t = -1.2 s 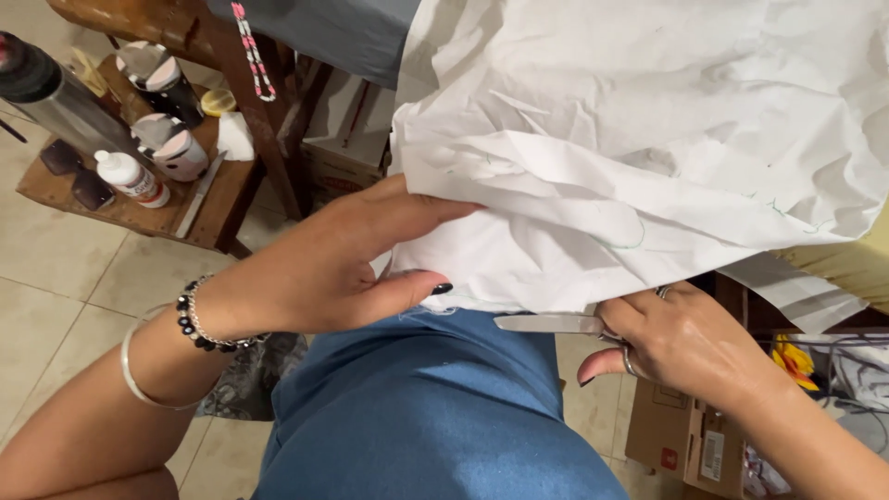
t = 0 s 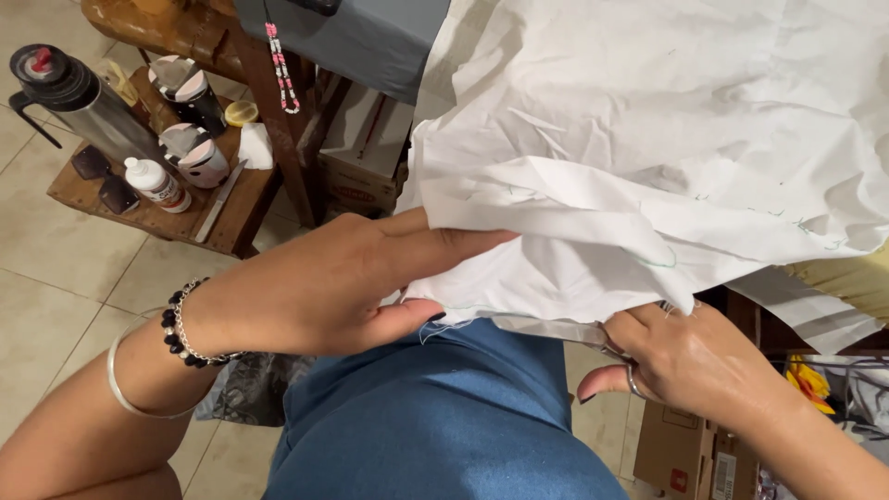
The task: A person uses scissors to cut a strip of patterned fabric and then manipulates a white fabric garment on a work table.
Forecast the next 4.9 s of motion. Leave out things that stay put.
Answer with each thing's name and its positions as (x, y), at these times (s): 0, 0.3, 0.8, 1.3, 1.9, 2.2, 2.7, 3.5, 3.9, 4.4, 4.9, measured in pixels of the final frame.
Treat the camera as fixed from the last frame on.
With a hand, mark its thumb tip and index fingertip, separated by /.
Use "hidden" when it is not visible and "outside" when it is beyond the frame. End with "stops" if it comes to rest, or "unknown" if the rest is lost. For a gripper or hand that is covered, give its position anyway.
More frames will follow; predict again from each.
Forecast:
metal scissors: (594, 333) (594, 345) (583, 334) (567, 340) (568, 344) (576, 339) (574, 341) (562, 350) (563, 355) (568, 362) (561, 390)
left hand: (428, 308)/(511, 234) (434, 311)/(514, 235) (419, 313)/(500, 234) (424, 333)/(509, 248) (443, 336)/(519, 262) (443, 326)/(514, 251) (452, 332)/(520, 262) (455, 365)/(544, 296) (461, 372)/(552, 303) (466, 360)/(548, 291) (474, 306)/(538, 243)
right hand: (582, 394)/(636, 344) (586, 400)/(627, 347) (577, 386)/(629, 346) (555, 399)/(614, 345) (557, 406)/(609, 349) (562, 385)/(617, 351) (554, 389)/(613, 347) (546, 409)/(603, 351) (544, 402)/(601, 351) (553, 403)/(607, 366) (546, 424)/(590, 388)

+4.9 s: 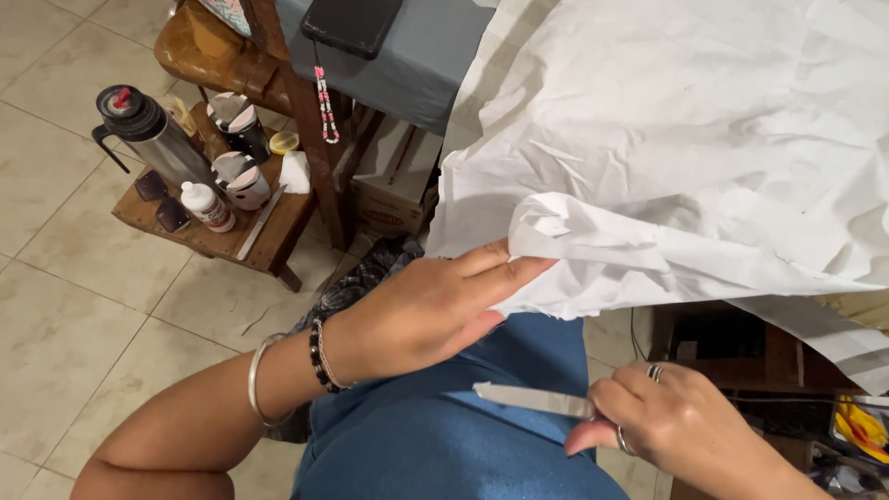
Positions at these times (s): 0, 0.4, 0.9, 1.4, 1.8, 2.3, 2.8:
metal scissors: (583, 408) (716, 331) (777, 461) (655, 499) (727, 431) (669, 370) (687, 396)
white fabric garment: (667, 164) (669, 166) (667, 218) (611, 236) (576, 207) (576, 205) (600, 189)
left hand: (497, 319)/(559, 259) (506, 317)/(547, 267) (516, 426)/(536, 435) (622, 367)/(660, 373) (552, 386)/(551, 390) (443, 277)/(408, 227) (412, 288)/(413, 270)
right hand: (568, 443)/(613, 408) (630, 368)/(671, 333) (679, 447)/(707, 431) (615, 486)/(625, 492) (652, 405)/(681, 413) (621, 352)/(645, 360) (629, 393)/(654, 393)

